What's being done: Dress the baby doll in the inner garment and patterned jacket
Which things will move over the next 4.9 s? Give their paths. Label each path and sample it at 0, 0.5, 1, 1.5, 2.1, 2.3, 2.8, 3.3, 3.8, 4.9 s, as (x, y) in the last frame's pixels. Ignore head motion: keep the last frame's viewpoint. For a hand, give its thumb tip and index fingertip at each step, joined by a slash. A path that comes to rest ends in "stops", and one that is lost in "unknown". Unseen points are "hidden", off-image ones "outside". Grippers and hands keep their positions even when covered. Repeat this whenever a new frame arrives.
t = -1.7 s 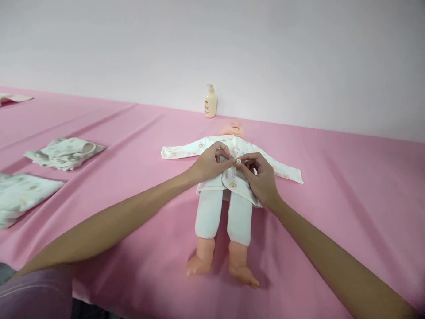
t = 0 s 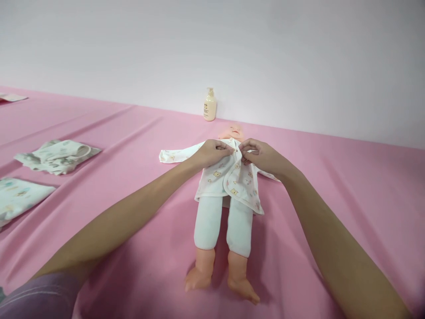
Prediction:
left hand: (235, 151)/(229, 156) (235, 152)/(231, 155) (240, 152)/(229, 159) (236, 148)/(230, 153) (230, 143)/(226, 141) (228, 142)/(229, 139) (230, 140)/(232, 140) (231, 139)/(233, 139) (231, 138)/(233, 139) (239, 139)/(234, 142)
right hand: (242, 155)/(238, 151) (233, 153)/(238, 149) (236, 154)/(234, 151) (230, 150)/(237, 152) (240, 139)/(240, 137) (237, 143)/(237, 141) (233, 139)/(234, 140) (234, 137)/(237, 138) (234, 139)/(233, 143) (233, 140)/(233, 142)

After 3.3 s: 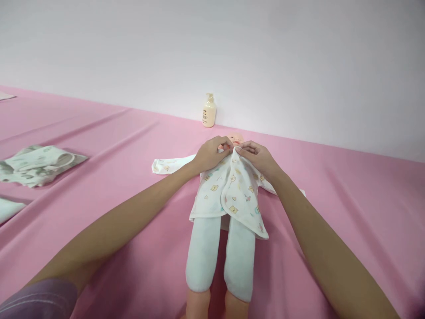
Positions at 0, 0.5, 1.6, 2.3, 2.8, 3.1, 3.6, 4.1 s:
left hand: (231, 150)/(233, 150) (231, 149)/(233, 150) (240, 151)/(234, 154) (233, 149)/(230, 151) (233, 150)/(233, 152) (234, 150)/(233, 153) (232, 153)/(232, 153) (224, 156)/(224, 154)
right hand: (235, 148)/(237, 149) (234, 150)/(233, 154) (233, 152)/(232, 153) (236, 154)/(235, 153) (236, 151)/(237, 147) (233, 153)/(236, 147) (236, 151)/(237, 152) (238, 163)/(240, 160)

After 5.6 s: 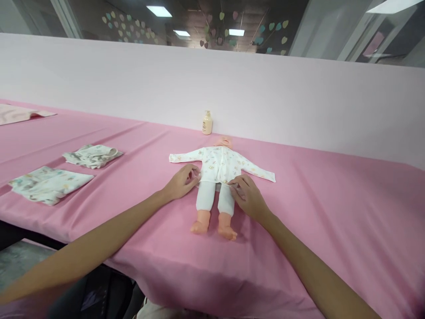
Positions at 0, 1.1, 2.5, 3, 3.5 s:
folded white baby garment with colorful print: (50, 184) (50, 184) hidden (61, 177) hidden
left hand: (200, 177)/(199, 174) (220, 165)/(217, 161) unknown
right hand: (232, 188)/(229, 186) (225, 164)/(227, 164) unknown

